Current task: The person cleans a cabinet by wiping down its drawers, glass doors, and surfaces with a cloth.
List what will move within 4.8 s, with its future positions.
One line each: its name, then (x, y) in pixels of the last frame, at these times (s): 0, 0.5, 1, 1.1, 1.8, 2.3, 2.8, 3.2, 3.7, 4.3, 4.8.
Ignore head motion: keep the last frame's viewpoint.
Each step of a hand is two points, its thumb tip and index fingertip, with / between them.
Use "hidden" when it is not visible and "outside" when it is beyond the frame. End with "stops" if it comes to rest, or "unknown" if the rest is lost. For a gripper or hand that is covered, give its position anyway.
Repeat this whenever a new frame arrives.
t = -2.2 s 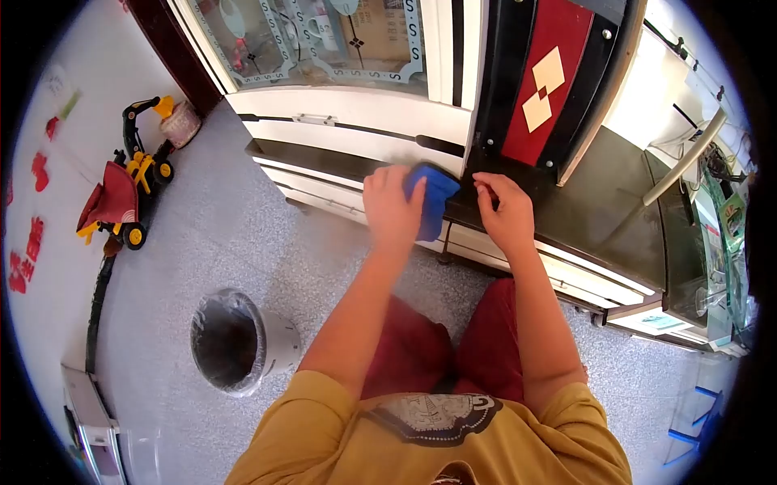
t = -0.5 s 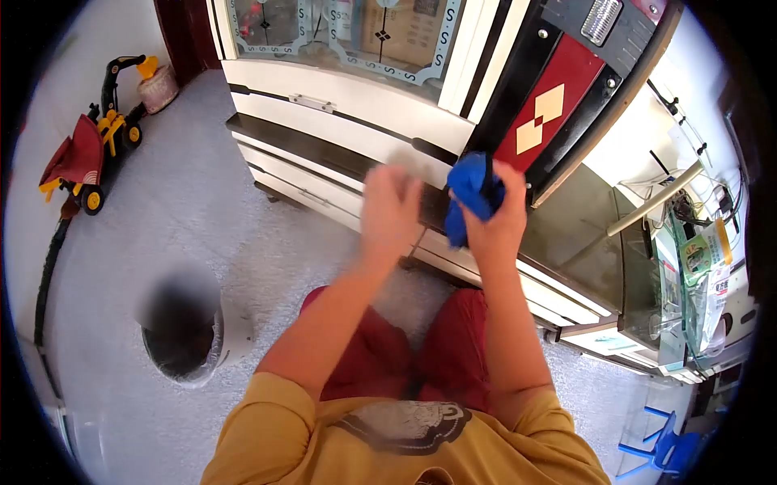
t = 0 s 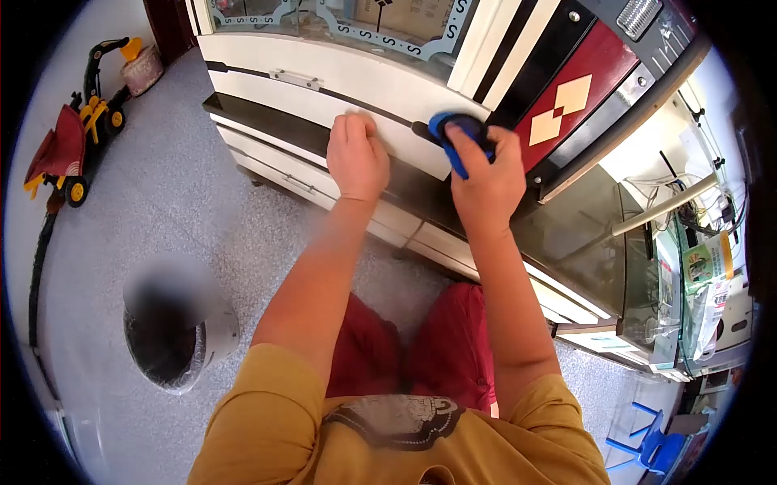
blue and black cleaning cloth: (459, 138) (451, 127) (442, 120) (421, 113) (406, 135) (455, 184) (486, 198) (570, 219) (473, 193) (530, 132) (471, 163)
right hand: (465, 155)/(452, 128) (456, 149)/(445, 118) (447, 142)/(436, 114) (426, 128)/(424, 110) (412, 151)/(405, 134) (461, 209)/(454, 181) (486, 210)/(487, 197) (565, 229)/(570, 220) (468, 208)/(469, 194) (521, 144)/(546, 124) (470, 161)/(488, 150)

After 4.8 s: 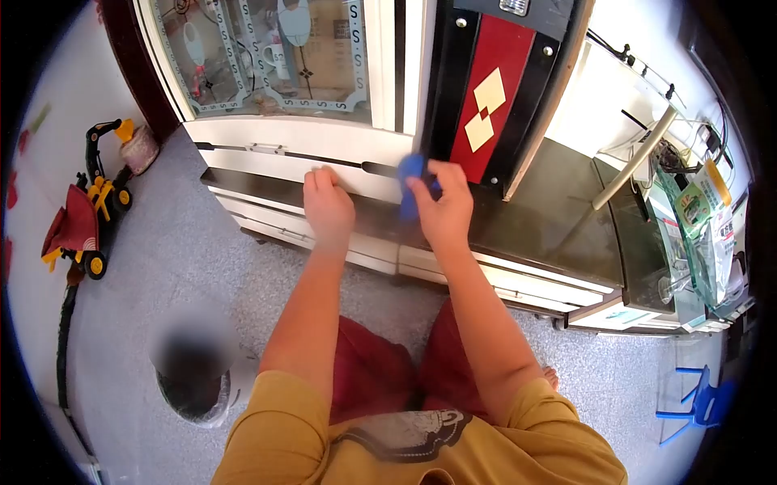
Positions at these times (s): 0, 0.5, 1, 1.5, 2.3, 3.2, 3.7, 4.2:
blue and black cleaning cloth: (414, 183) (411, 191) (410, 176) (421, 207) (321, 144) (355, 172) stops
left hand: (332, 186)/(333, 183) (333, 184)/(333, 182) (333, 185)/(332, 183) (345, 200)/(342, 190) (325, 147)/(301, 140) (359, 181)/(340, 162) stops
right hand: (412, 182)/(426, 168) (408, 191)/(425, 181) (404, 176)/(425, 165) (419, 205)/(439, 187) (434, 208)/(432, 199) (447, 253)/(443, 247) (513, 422)/(510, 424) (503, 409)/(502, 411)

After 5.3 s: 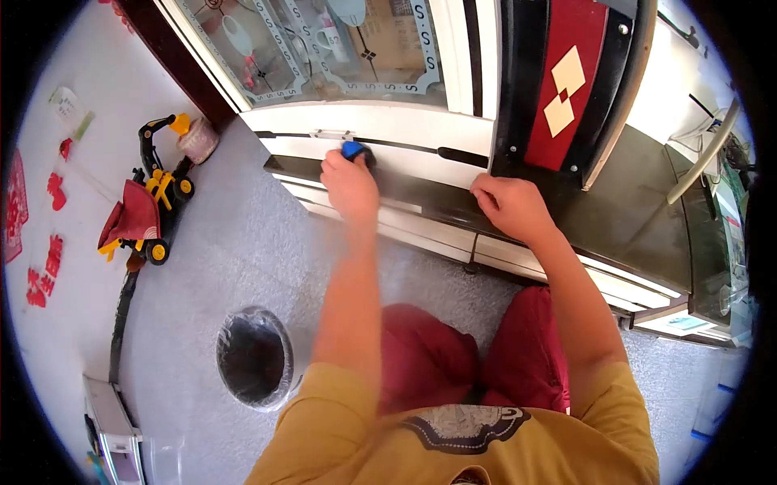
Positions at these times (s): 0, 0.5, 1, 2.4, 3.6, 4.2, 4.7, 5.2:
blue and black cleaning cloth: (356, 154) (382, 164) (451, 184) (466, 208) (315, 164) (459, 186) (350, 165) (312, 165)
left hand: (361, 156)/(341, 156) (386, 171)/(369, 160) (449, 192)/(446, 172) (484, 206)/(481, 184) (315, 163)/(306, 155) (450, 190)/(447, 177) (339, 164)/(335, 159) (308, 162)/(301, 156)
right hand: (481, 196)/(481, 192) (483, 196)/(482, 193) (509, 174)/(504, 178) (504, 179)/(502, 182) stops

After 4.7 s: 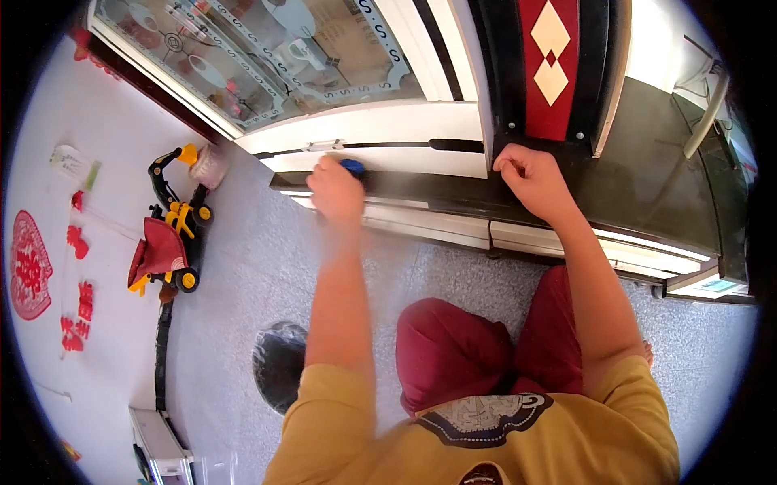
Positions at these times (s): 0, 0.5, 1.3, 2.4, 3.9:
blue and black cleaning cloth: (348, 171) (314, 177) (417, 173) (366, 169) (300, 174)
left hand: (338, 173)/(333, 168) (309, 175)/(301, 170) (409, 179)/(397, 164) (371, 178)/(350, 168) (300, 175)/(289, 173)

